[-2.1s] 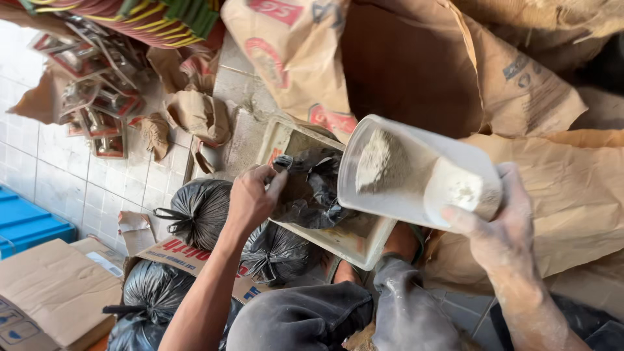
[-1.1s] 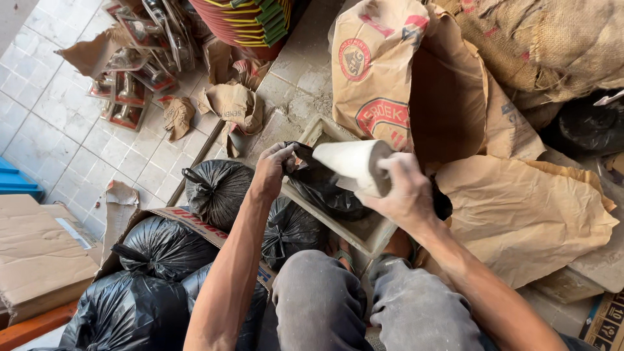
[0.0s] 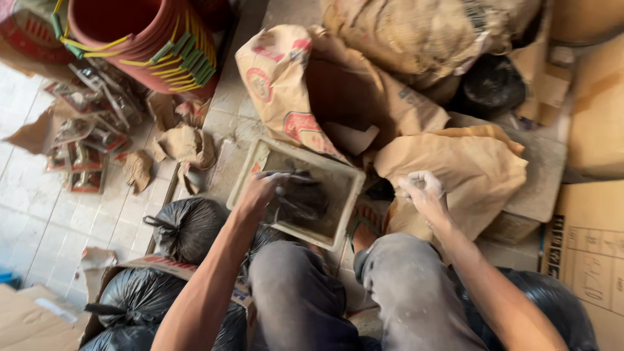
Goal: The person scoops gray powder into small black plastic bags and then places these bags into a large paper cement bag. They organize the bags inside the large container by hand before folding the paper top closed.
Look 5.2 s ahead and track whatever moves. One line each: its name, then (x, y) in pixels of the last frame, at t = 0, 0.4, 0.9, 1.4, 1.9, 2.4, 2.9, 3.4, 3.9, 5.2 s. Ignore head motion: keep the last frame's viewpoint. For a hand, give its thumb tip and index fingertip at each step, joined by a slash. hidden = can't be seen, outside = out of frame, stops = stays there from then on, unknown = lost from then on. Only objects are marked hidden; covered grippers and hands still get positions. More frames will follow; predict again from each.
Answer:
small dusty black plastic bag: (297, 198) (296, 197) (284, 198) (264, 178) (265, 161) (436, 137) (565, 174) (537, 167) (544, 156) (587, 136)
large brown paper sheet: (460, 180) (460, 180) (429, 124) (293, 65) (310, 71) stops
left hand: (286, 185)/(290, 190) (257, 176)/(254, 194) (245, 184)/(243, 210) (247, 176)/(248, 196) (287, 157)/(287, 183) (531, 110)/(511, 134) outside/(607, 145) (572, 140)/(528, 146) (569, 162)/(545, 160) (565, 121)/(542, 136)
right hand: (397, 187)/(411, 181) (452, 169)/(472, 119) (376, 91)/(372, 99) (235, 23)/(244, 35) (299, 162)/(305, 164) (481, 159)/(482, 149) (590, 154)/(578, 159) (544, 177)/(548, 156) (545, 161)/(540, 162) (576, 163)/(603, 156)

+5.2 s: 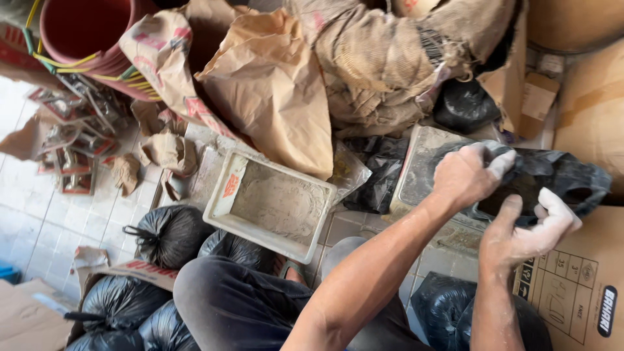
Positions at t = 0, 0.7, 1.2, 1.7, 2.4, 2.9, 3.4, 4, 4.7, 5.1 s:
small dusty black plastic bag: (531, 177) (471, 171) (475, 167) (479, 241) (369, 174) stops
large brown paper sheet: (273, 93) (273, 93) (273, 93) (273, 93) (273, 93) (273, 93) (267, 99) (254, 76) (167, 37) hidden
crumpled paper cement bag with red logos: (175, 68) (175, 68) (175, 68) (175, 68) (175, 68) (175, 68) (177, 67) (196, 79) (160, 98) outside
left hand: (514, 159)/(499, 167) (549, 213)/(529, 205) (551, 213)/(539, 201) (542, 182)/(517, 186) (290, 131)/(293, 140) (260, 141)/(261, 149) (236, 122)/(194, 125) (239, 120)/(233, 122) (161, 146)/(149, 141) outside
right hand: (519, 204)/(544, 199) (520, 209)/(526, 208) (540, 196)/(526, 197) (544, 206)/(531, 230) (379, 168)/(394, 178) (369, 168)/(391, 142) (282, 116)/(307, 95) (251, 149)/(224, 109) (204, 171)/(195, 162) outside

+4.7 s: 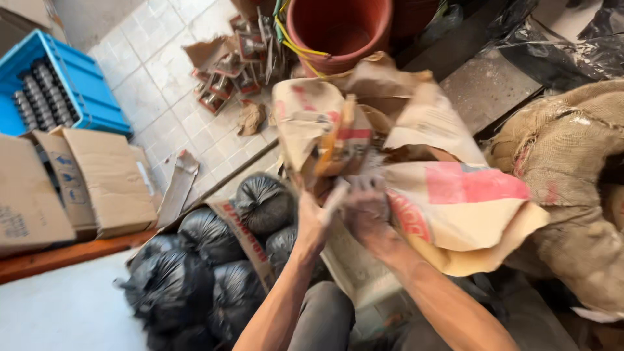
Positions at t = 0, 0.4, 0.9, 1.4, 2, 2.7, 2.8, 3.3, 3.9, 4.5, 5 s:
crumpled paper cement bag with red logos: (375, 156) (235, 123) outside outside outside outside (96, 9) (154, 60) (157, 66) (150, 67) (115, 46)
larger crumpled brown paper scrap: (297, 129) (297, 129) (297, 129) (297, 129) (297, 129) (297, 129) (297, 129) (297, 129) (346, 145) (357, 146) (268, 80)
small crumpled brown paper scrap: (251, 118) (251, 118) (251, 118) (251, 118) (251, 118) (251, 118) (251, 118) (258, 127) (321, 134) (329, 143) (229, 76)
left hand: (348, 191)/(334, 169) (185, 205)/(187, 211) outside outside outside (36, 31)/(58, 41) (61, 43)/(84, 53) (111, 81)/(123, 88) (117, 92)/(125, 95) (111, 92)/(117, 94) (76, 96)/(78, 101)
right hand: (347, 207)/(346, 197) (169, 225)/(169, 206) (440, 110)/outside (477, 139)/(486, 153) (324, 49)/(344, 62) (234, 123)/(256, 120) (234, 122)/(261, 114) (262, 130)/(269, 122) (337, 134)/(353, 128) (353, 136)/(370, 137) (251, 85)/(257, 71)

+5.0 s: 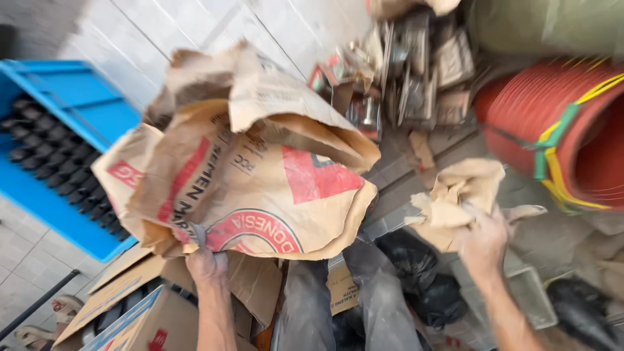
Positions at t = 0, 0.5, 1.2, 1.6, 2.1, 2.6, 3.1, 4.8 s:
crumpled paper cement bag with red logos: (244, 166) (58, 106) hidden hidden hidden hidden hidden hidden
larger crumpled brown paper scrap: (460, 200) (74, 57) hidden hidden hidden hidden hidden hidden
left hand: (196, 230)/(189, 225) (111, 251)/(76, 232) unknown
right hand: (462, 230)/(466, 209) (49, 249)/outside unknown

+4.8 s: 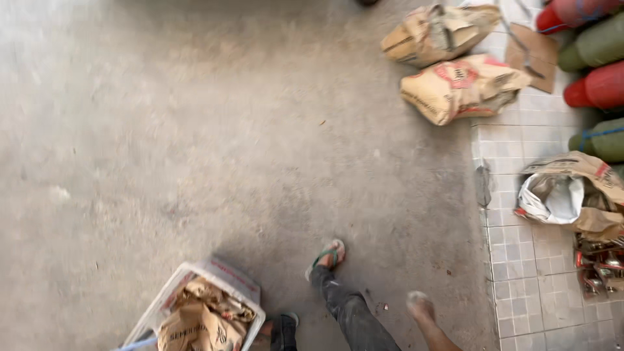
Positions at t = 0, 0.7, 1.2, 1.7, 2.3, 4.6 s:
torn open paper cement bag with red patch: (593, 190) (593, 190) (593, 190) (593, 190) outside outside
white open sack: (551, 198) (551, 198) (551, 198) (551, 198) (607, 218) outside
right hand: (408, 305)/(411, 305) (474, 314)/(471, 319) (516, 267)/(505, 275) (547, 212)/(531, 222) (586, 218)/(578, 219) (318, 311)/(304, 317)

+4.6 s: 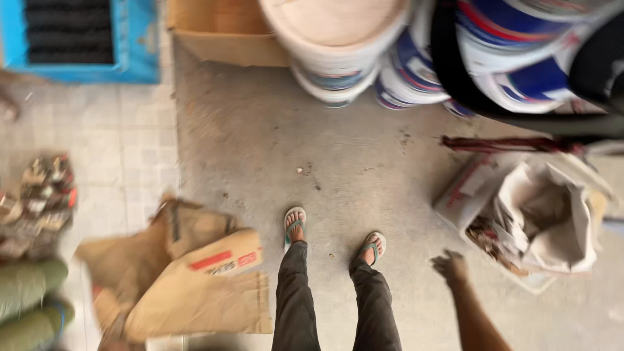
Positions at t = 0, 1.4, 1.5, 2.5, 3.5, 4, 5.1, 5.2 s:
torn open paper cement bag with red patch: (175, 278) outside outside outside outside outside outside outside
left hand: (86, 318)/(95, 275) outside outside outside outside outside outside outside
right hand: (427, 259)/(438, 247) outside outside outside outside outside outside outside

